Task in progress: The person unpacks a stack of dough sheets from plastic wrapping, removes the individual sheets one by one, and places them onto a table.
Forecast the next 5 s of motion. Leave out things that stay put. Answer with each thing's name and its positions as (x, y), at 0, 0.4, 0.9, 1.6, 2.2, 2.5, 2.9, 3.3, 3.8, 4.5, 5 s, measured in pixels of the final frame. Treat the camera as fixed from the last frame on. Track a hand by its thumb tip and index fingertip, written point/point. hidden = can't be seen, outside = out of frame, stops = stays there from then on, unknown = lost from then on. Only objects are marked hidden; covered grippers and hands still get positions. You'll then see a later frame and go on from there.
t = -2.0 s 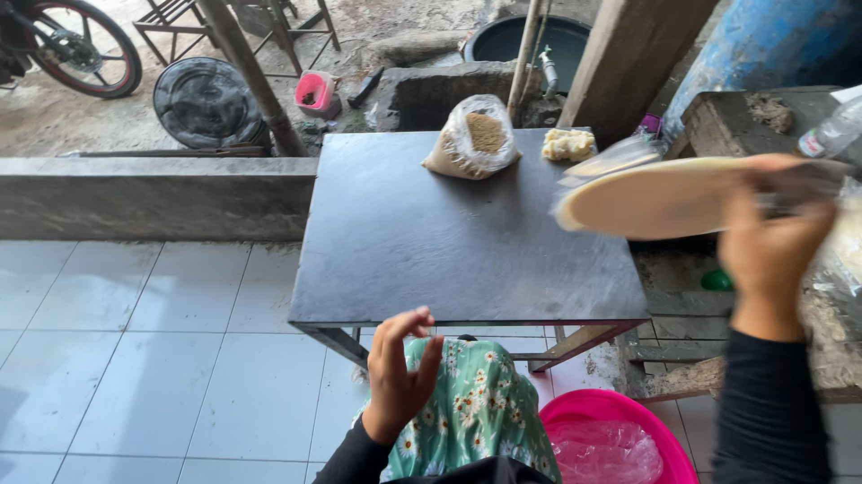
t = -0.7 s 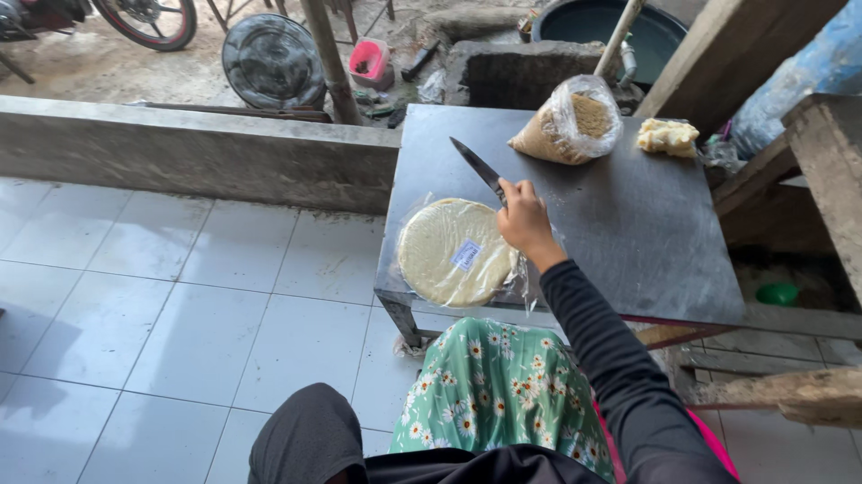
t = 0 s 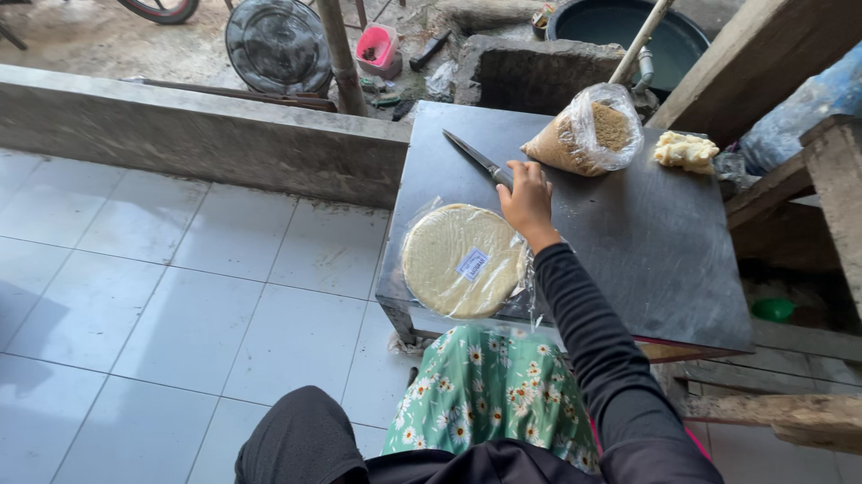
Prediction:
stack of round dough sheets: (462, 259) (469, 256) (491, 289) (477, 284) (479, 336) (477, 401) (511, 417) (514, 425) (513, 412) (551, 384) (567, 392)
clear plastic wrapping: (469, 262) (476, 262) (523, 296) (525, 302) (517, 357) (524, 415) (547, 439) (549, 447) (542, 429) (533, 383) (518, 389)
small paper label: (471, 263) (478, 263) (502, 290) (487, 290) (489, 348) (493, 414) (515, 427) (521, 439) (518, 421) (552, 396) (565, 408)
left hand: (386, 431)/(372, 406) (456, 358)/(420, 322) (507, 286)/(476, 238) (559, 326)/(561, 296) (593, 461)/(632, 439) (596, 481)/(634, 462) outside (463, 350)/(444, 324) (451, 336)/(466, 324) (480, 370)/(472, 344) (453, 387)/(451, 352)
right hand: (497, 190)/(507, 167) (512, 236)/(522, 227) (587, 273)/(602, 265) (564, 331)/(552, 320) (531, 382)/(534, 358) (518, 393)/(528, 371) (529, 413)/(541, 390) (541, 431)/(530, 392) (545, 402)/(532, 382) (595, 399)/(580, 380) (606, 414)/(597, 394)

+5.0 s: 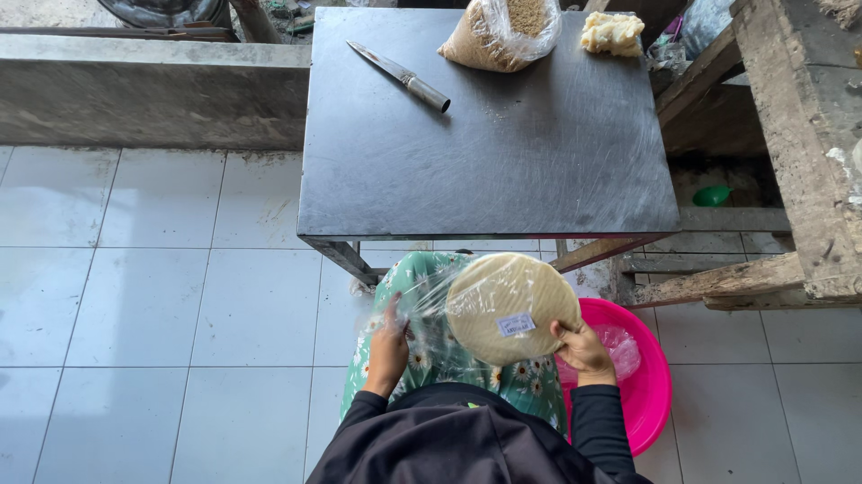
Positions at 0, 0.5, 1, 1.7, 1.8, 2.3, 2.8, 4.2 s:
stack of round dough sheets: (512, 308) (518, 319) (498, 324) (496, 326) (499, 324) (501, 328) (504, 320) (631, 290)
clear plastic wrapping: (458, 312) (455, 327) (448, 337) (445, 336) (445, 334) (457, 332) (447, 318) (397, 235)
small paper label: (515, 324) (522, 325) (496, 332) (492, 340) (496, 339) (447, 105) (435, 72) (435, 72)
left hand: (407, 325)/(398, 292) (408, 334)/(395, 301) (495, 348)/(524, 304) (496, 333)/(515, 314) (498, 333)/(515, 315) (430, 99)/(432, 75) (478, 214)/(477, 193) (340, 190)/(336, 161)
right hand: (555, 324)/(546, 307) (557, 322)/(549, 310) (528, 314)/(517, 302) (527, 315)/(516, 302) (530, 314)/(519, 300) (528, 321)/(517, 312) (541, 334)/(535, 312) (679, 316)/(666, 291)

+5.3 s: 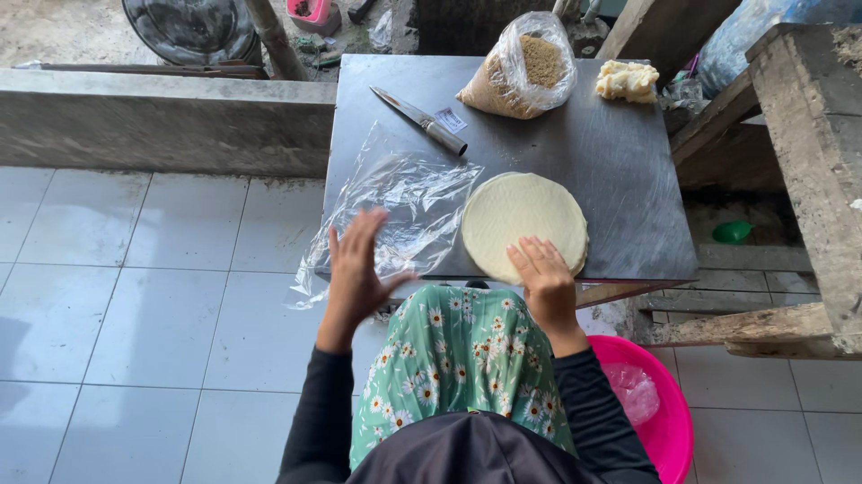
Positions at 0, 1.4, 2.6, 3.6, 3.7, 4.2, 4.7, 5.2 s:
stack of round dough sheets: (524, 227) (515, 226) (515, 226) (515, 226) (515, 226) (478, 237) (449, 273) (421, 301)
clear plastic wrapping: (393, 215) (393, 278) (705, 315) hidden hidden hidden hidden hidden
left hand: (411, 270)/(380, 212) (332, 324)/(337, 311) (534, 330)/(536, 305) (488, 299)/(460, 260) (480, 295)/(447, 260) (441, 324)/(424, 292) (414, 315)/(409, 273) (419, 344)/(391, 287)
right hand: (528, 266)/(508, 244) (461, 292)/(463, 260) (702, 330)/(720, 322) unknown

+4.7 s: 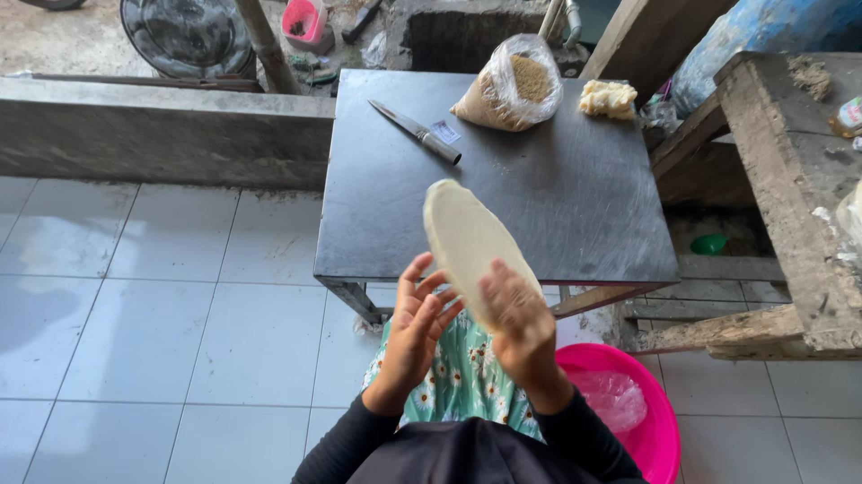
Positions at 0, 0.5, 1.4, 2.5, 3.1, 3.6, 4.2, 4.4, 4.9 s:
stack of round dough sheets: (478, 255) (449, 283) (520, 311) (491, 321) (474, 351) (481, 344) (463, 348) stops
left hand: (438, 298)/(430, 258) (443, 327)/(413, 271) (424, 298)/(442, 264) (457, 327)/(502, 317) (479, 340)/(465, 318) (484, 331)/(477, 309) (460, 337)/(448, 311) stops
right hand: (506, 297)/(488, 269) (469, 358)/(467, 314) (571, 289)/(567, 263) (492, 335)/(487, 328) (487, 338)/(482, 339) (486, 327)/(481, 329) (471, 332)/(466, 336) (470, 332)/(465, 337) (468, 341)/(466, 345)

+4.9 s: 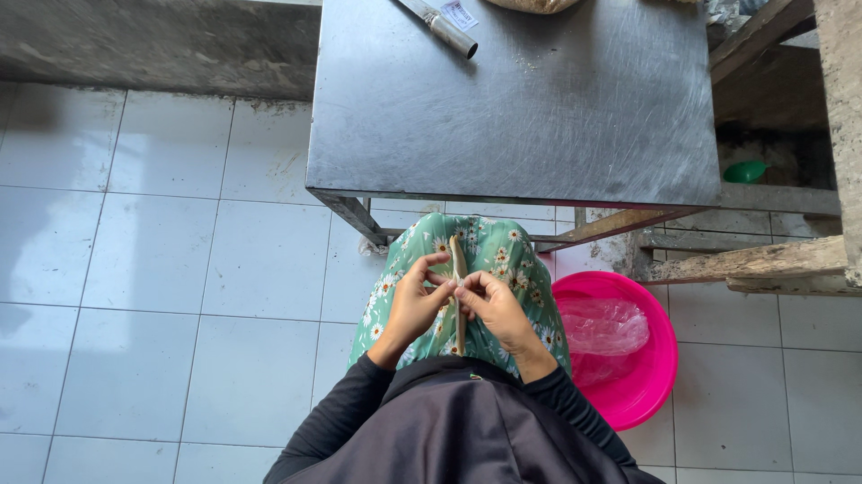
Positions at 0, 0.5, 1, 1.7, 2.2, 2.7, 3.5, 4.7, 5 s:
stack of round dough sheets: (459, 293) (457, 295) (450, 297) (447, 294) (447, 295) (454, 287) (481, 282) (450, 266) (385, 254)
single round dough sheet: hidden hidden hidden hidden hidden (466, 301) hidden (501, 253) (586, 270)
left hand: (453, 282)/(447, 256) (448, 283)/(439, 256) (442, 287)/(435, 262) (439, 291)/(431, 254) (456, 296)/(432, 253) (444, 285)/(427, 247) (462, 292)/(443, 241) (417, 256)/(425, 229) (301, 251)/(318, 236)
right hand: (463, 286)/(461, 290) (459, 292)/(458, 290) (450, 293)/(448, 293) (456, 285)/(453, 282) (451, 300)/(447, 298) (469, 279)/(470, 277) (477, 246)/(479, 250) (529, 222)/(526, 228) (656, 242)/(653, 242)

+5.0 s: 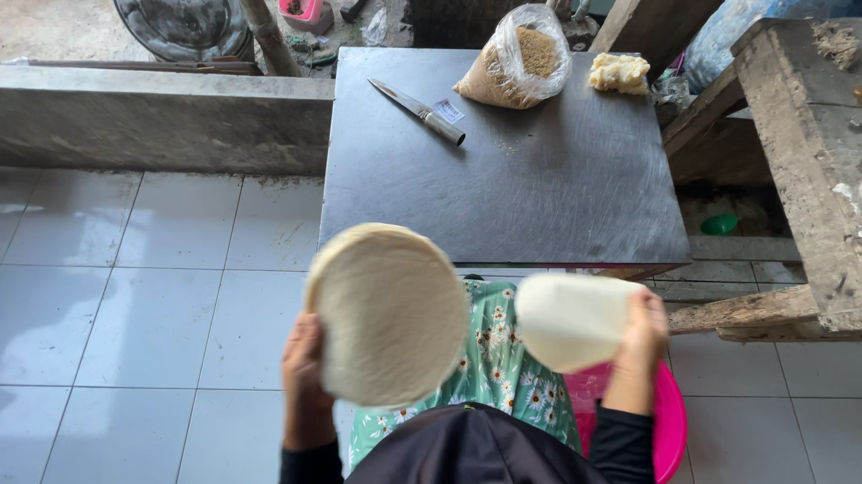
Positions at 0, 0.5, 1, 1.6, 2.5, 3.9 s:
stack of round dough sheets: (387, 316) (297, 299) (302, 301) (359, 287) (456, 227) (434, 247)
single round dough sheet: (576, 320) (618, 232) (554, 208) (556, 200) stops
left hand: (309, 318)/(324, 302) (234, 328)/(245, 300) (248, 326)/(259, 299) (305, 305)/(316, 279) (429, 280)/(445, 228) (422, 283)/(406, 247)
right hand: (638, 291)/(636, 290) (668, 193)/(663, 184) (593, 176)/(596, 175) (587, 175)/(608, 162) (487, 279)/(478, 274) (496, 229)/(491, 245)

